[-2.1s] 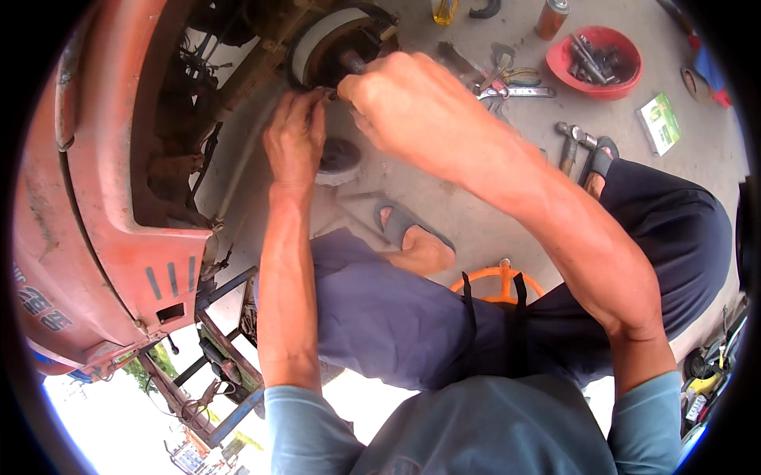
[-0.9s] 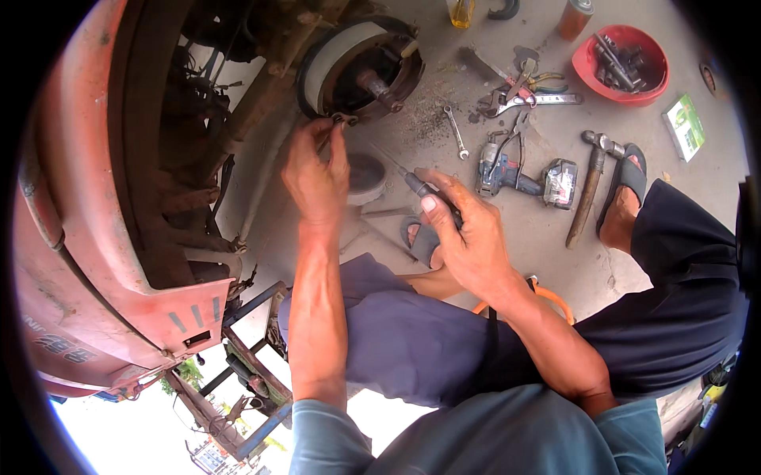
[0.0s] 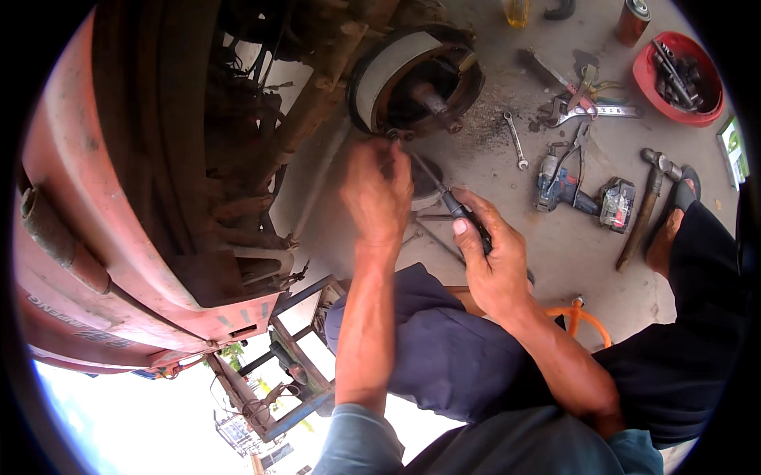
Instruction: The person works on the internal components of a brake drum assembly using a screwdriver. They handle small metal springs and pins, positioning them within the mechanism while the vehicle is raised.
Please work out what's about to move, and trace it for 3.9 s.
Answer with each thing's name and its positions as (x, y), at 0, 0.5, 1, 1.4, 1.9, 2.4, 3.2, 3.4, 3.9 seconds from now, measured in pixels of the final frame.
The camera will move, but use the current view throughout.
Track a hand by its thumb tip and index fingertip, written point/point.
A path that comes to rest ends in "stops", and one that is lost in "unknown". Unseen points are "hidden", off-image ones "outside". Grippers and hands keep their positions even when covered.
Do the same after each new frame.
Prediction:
black-handled screwdriver: (449, 199) (446, 203) (456, 196) (451, 201) (447, 206) (447, 200) (450, 119) stops
left hand: (395, 146)/(387, 147) (393, 149)/(387, 154) (391, 152)/(386, 156) (387, 153)/(387, 158) (388, 150)/(388, 154) (389, 148)/(388, 153) (411, 151)/(412, 152) (418, 150)/(420, 152) (412, 138)/(414, 143)
right hand: (459, 223)/(457, 198) (459, 228)/(460, 203) (469, 225)/(472, 199) (464, 231)/(468, 202) (460, 236)/(462, 204) (462, 232)/(463, 201) (423, 145)/(425, 145) (427, 142)/(429, 145) (425, 133)/(430, 136)

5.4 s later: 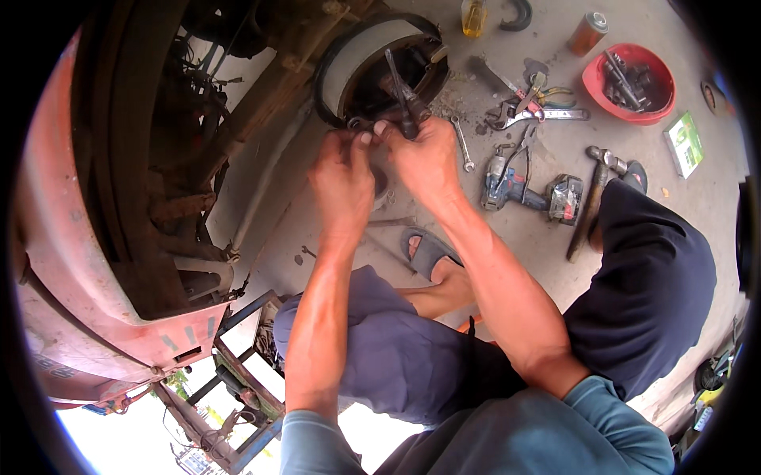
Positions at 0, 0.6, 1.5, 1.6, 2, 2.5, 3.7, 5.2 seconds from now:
black-handled screwdriver: (402, 104) (401, 102) (421, 155) (421, 170) (419, 164) (416, 155) (421, 170) (409, 149)
right hand: (383, 127)/(384, 128) (380, 125)/(379, 124) (428, 181)/(425, 149) (431, 189)/(425, 149) (429, 189)/(417, 154) (429, 180)/(420, 149) (409, 178)/(404, 146) (424, 175)/(411, 136)

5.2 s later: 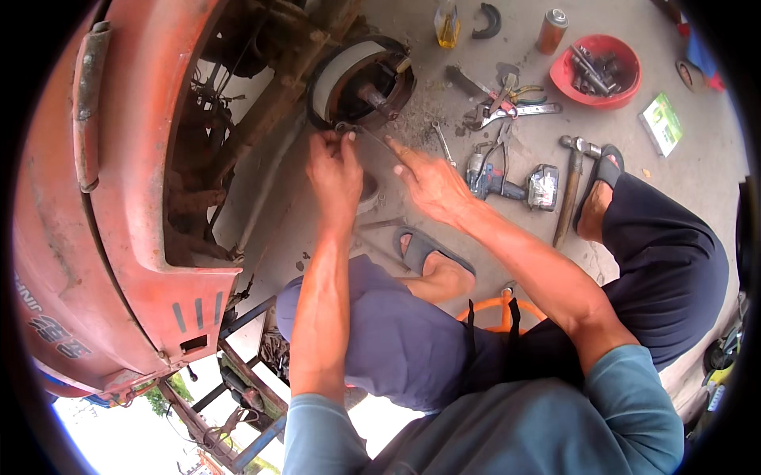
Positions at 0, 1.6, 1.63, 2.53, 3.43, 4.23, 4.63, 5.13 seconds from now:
black-handled screwdriver: (390, 151) (398, 158) (398, 158) (403, 153) (449, 204) (497, 214) (504, 231) (501, 225)
left hand: (349, 135)/(340, 139) (359, 140)/(334, 138) (360, 140)/(334, 139) (359, 140)/(334, 138) (349, 133)/(346, 138) (353, 131)/(353, 135) (355, 136)/(354, 139) (350, 153)/(346, 149)
right hand: (405, 172)/(391, 139) (403, 176)/(394, 149) (404, 176)/(394, 149) (412, 169)/(397, 149) (462, 215)/(463, 208) (506, 226)/(507, 216) (498, 183)/(508, 179) (483, 225)/(490, 212)

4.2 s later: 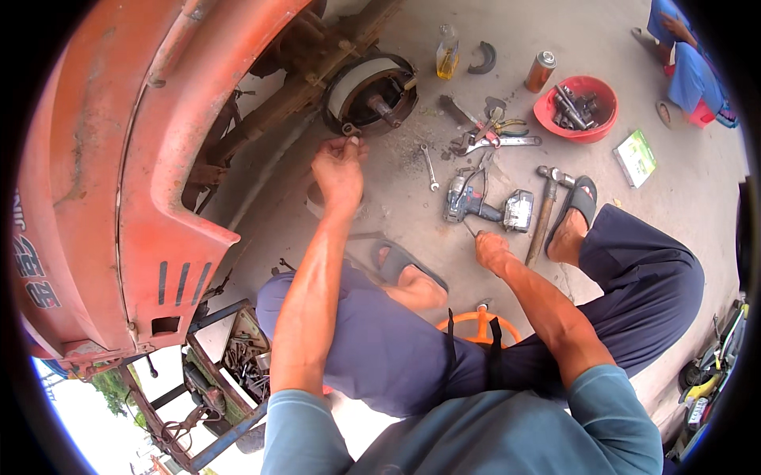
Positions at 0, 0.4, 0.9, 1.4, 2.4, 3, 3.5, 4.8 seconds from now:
black-handled screwdriver: (473, 234) (479, 250) (476, 246) (474, 241) (406, 155) (395, 146) (374, 131) (392, 125)
left hand: (352, 137)/(351, 141) (353, 142)/(352, 145) (347, 156)/(344, 152) (344, 150)/(343, 144) (346, 133)/(342, 132) (348, 132)/(337, 134) (343, 130)/(335, 132) (348, 140)/(346, 133)
right hand: (481, 247)/(482, 238) (476, 205)/(486, 203) (459, 244)/(466, 232) (478, 256)/(485, 243) (428, 176)/(423, 153) (403, 158)/(401, 141) (392, 141)/(393, 130) (402, 137)/(401, 127)

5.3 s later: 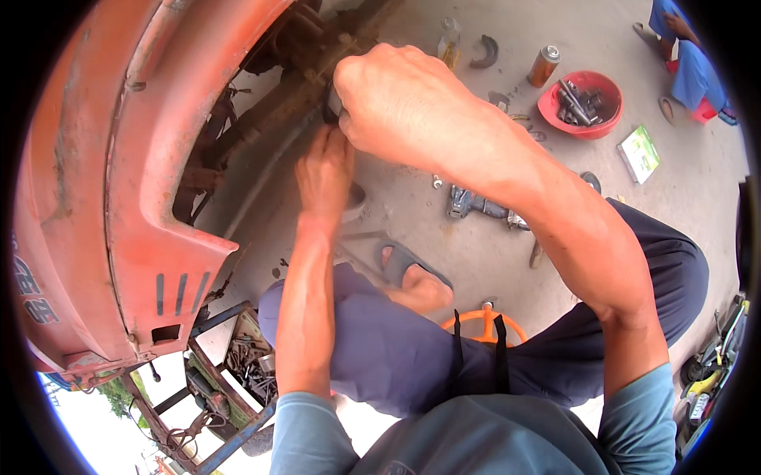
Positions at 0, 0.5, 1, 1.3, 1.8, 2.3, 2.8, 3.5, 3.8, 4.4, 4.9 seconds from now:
black-handled screwdriver: (380, 111) (355, 100) (404, 117) (416, 127) (418, 139) (418, 139) (417, 138) (411, 138) (413, 127) (370, 112) (351, 106)
right hand: (367, 115)/(372, 106) (382, 99)/(384, 94) (422, 125)/(422, 118) (426, 130)/(425, 123) (433, 142)/(431, 139) (433, 139)/(431, 136) (432, 141)/(429, 138) (426, 140)/(426, 135) (424, 137)/(424, 129) (390, 110)/(394, 105) (373, 106)/(385, 96)

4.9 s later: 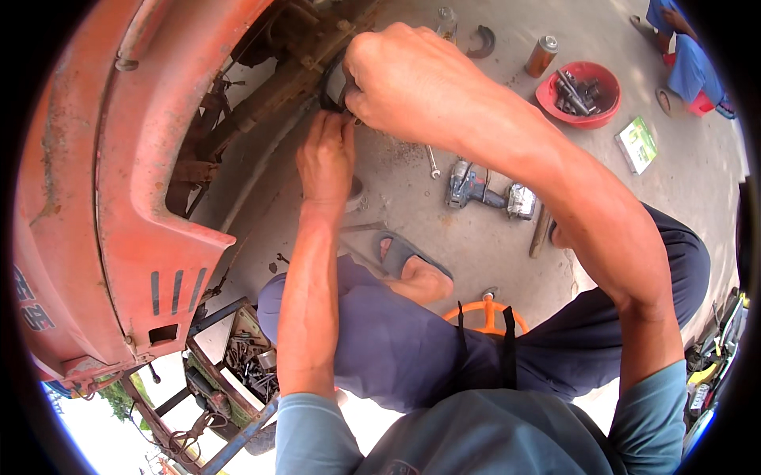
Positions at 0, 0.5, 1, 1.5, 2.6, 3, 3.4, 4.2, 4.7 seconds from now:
black-handled screwdriver: (347, 93) hidden hidden hidden (408, 151) (405, 155) (405, 155) (399, 160) (396, 163)
left hand: (349, 120)/(346, 120) (345, 126)/(340, 114) (349, 130)/(346, 123) (348, 124)/(345, 123) (344, 125)/(338, 125) (339, 128)/(331, 123) (336, 130)/(325, 127) (326, 135)/(318, 130) (325, 136)/(318, 133)
right hand: (371, 92)/(382, 83) (343, 99)/(351, 89) (362, 111)/(370, 106) (391, 159)/(397, 151) (419, 178)/(414, 147) (424, 182)/(415, 152) (422, 182)/(414, 155) (412, 184)/(410, 161) (408, 180)/(404, 159)

